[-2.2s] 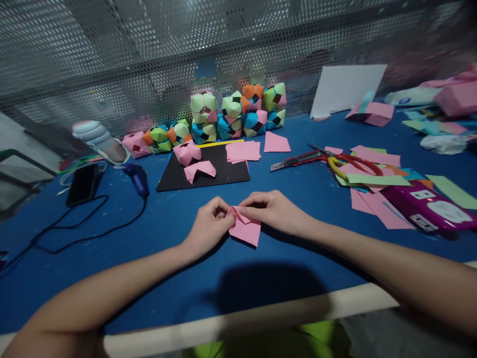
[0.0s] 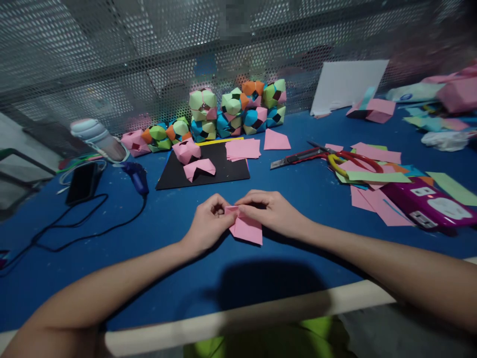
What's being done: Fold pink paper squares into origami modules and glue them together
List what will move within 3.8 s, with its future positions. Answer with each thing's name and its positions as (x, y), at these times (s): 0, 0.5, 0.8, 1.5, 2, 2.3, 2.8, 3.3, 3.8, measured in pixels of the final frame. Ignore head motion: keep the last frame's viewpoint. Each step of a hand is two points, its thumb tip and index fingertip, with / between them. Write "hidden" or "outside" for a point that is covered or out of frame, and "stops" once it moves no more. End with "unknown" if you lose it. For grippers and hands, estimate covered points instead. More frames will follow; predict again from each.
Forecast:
pink folded origami module: (246, 226) (247, 222) (245, 218) (237, 194) (234, 204) (235, 212) (233, 215) (234, 217) (237, 219)
left hand: (237, 213)/(228, 215) (241, 211)/(238, 212) (236, 206)/(236, 209) (229, 201)/(221, 206) (235, 209)/(225, 207) (238, 213)/(229, 211) (242, 212)/(230, 210) (236, 210)/(229, 210) (236, 214)/(232, 211)
right hand: (239, 209)/(236, 214) (242, 211)/(241, 216) (241, 206)/(245, 214) (246, 189)/(244, 178) (244, 205)/(234, 192) (244, 201)/(240, 201) (244, 214)/(236, 214) (239, 207)/(235, 211) (241, 208)/(240, 214)

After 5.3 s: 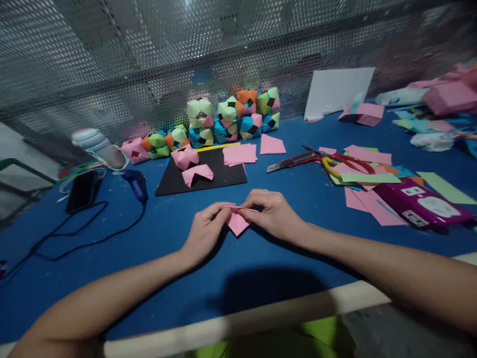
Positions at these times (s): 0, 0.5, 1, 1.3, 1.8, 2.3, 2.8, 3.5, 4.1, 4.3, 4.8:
pink folded origami module: (238, 221) (239, 218) (240, 216) (240, 214) (238, 213) (235, 215) (232, 219) (234, 218) (221, 206) (215, 199) (211, 197)
left hand: (231, 207)/(238, 208) (228, 208)/(234, 209) (233, 207)/(237, 207) (232, 209)/(233, 213) (234, 208)/(234, 214) (234, 210)/(230, 215) (230, 217)/(225, 216) (230, 215)/(226, 213) (215, 206)/(210, 205) (208, 201)/(203, 200) (207, 199)/(203, 198)
right hand: (241, 209)/(240, 215) (239, 210)/(238, 211) (243, 203)/(239, 209) (244, 201)/(242, 209) (240, 203)/(241, 213) (241, 209)/(248, 220) (237, 214)/(243, 223) (249, 189)/(245, 196) (222, 188)/(221, 198) (226, 185)/(219, 191) (220, 182)/(214, 190)

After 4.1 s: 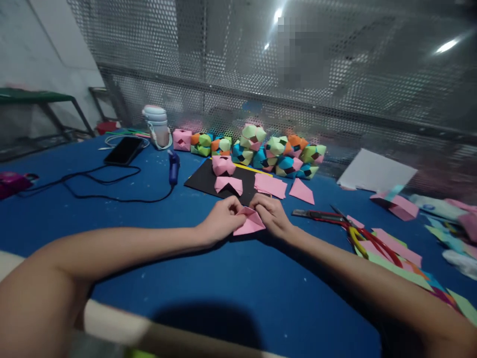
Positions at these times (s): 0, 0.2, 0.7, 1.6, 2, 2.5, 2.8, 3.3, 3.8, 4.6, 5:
pink folded origami module: (250, 222) (243, 212) (240, 209) (243, 216) (243, 216) (244, 213) (245, 215) (243, 217) (243, 214) (242, 217) (243, 211)
left hand: (244, 220)/(241, 216) (237, 211)/(234, 208) (236, 209)/(233, 206) (242, 206)/(243, 217) (244, 208)/(247, 212) (242, 203)/(242, 206) (242, 207)/(241, 209) (242, 207)/(239, 209) (242, 206)/(238, 208) (243, 205)/(244, 208) (243, 202)/(243, 203)
right hand: (257, 206)/(251, 215) (258, 206)/(249, 207) (257, 200)/(246, 204) (248, 209)/(246, 218) (248, 210)/(244, 216) (248, 209)/(247, 216) (249, 210)/(247, 215) (247, 209)/(241, 209) (250, 208)/(244, 210) (248, 209)/(240, 213) (264, 189)/(255, 190)

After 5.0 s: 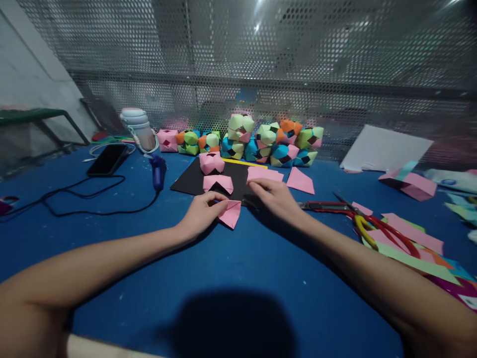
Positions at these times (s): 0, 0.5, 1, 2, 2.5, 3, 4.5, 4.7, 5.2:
pink folded origami module: (231, 213) (220, 196) (219, 196) (217, 192) stops
pink paper square: hidden (262, 177) (265, 177) (243, 225) (238, 229) (231, 236) (224, 243) stops
left hand: (229, 203)/(231, 204) (218, 188)/(219, 183) (228, 205)/(233, 205) (230, 215)/(238, 206) (223, 222)/(232, 216) (215, 225)/(217, 223) (199, 223)/(204, 226) (198, 226)/(204, 228) (203, 230)/(206, 229)
right hand: (251, 186)/(244, 188) (271, 188)/(270, 193) (271, 178)/(273, 185) (245, 214)/(251, 216) (249, 220)/(246, 222) (242, 227)/(234, 225) (235, 241)/(219, 237) (233, 245)/(220, 243) (234, 248)/(220, 248)

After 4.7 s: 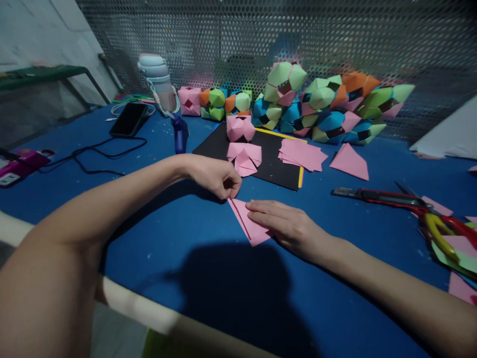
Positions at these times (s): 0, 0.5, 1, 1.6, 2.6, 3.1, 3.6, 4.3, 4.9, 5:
pink paper square: (250, 221) (252, 223) (252, 224) (252, 223) (253, 223) (254, 221) (254, 223) (254, 224) (261, 222) (262, 222)
left hand: (222, 198)/(229, 201) (229, 204)/(231, 203) (233, 206)/(231, 203) (230, 202)/(229, 202) (251, 241)/(244, 235) (249, 248)/(243, 239) (246, 245)/(242, 237) (256, 257)/(250, 243) (253, 261)/(248, 240) (259, 266)/(249, 240)
right hand: (264, 224)/(248, 221) (265, 228)/(249, 226) (264, 231)/(249, 228) (261, 231)/(249, 232) (262, 229)/(247, 226) (271, 222)/(264, 220) (272, 222)/(265, 220) (244, 261)/(240, 206) (299, 290)/(295, 233) (300, 272)/(298, 228)

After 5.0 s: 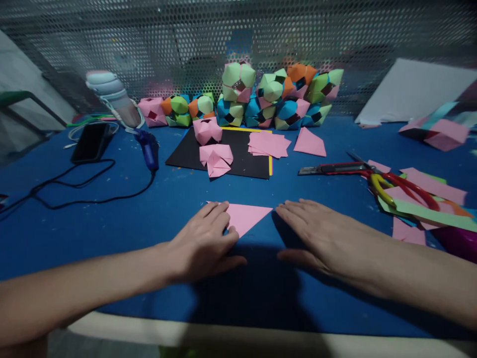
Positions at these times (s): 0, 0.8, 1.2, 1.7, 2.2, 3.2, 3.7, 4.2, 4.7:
pink paper square: (241, 217) (231, 223) (234, 221) (238, 220) (240, 219) (247, 213) (251, 212) (260, 215) (258, 213)
left hand: (243, 257)/(232, 236) (252, 280)/(229, 244) (253, 279)/(231, 243) (246, 260)/(230, 237) (230, 229)/(229, 221) (233, 216)/(234, 217) (233, 207)/(224, 212) (242, 215)/(236, 211) (231, 206)/(222, 211)
right hand: (277, 252)/(272, 214) (219, 219)/(212, 211) (220, 222)/(211, 210) (244, 247)/(232, 210) (256, 236)/(252, 209) (273, 204)/(265, 187) (271, 213)/(263, 195) (275, 218)/(267, 212) (281, 215)/(279, 215)

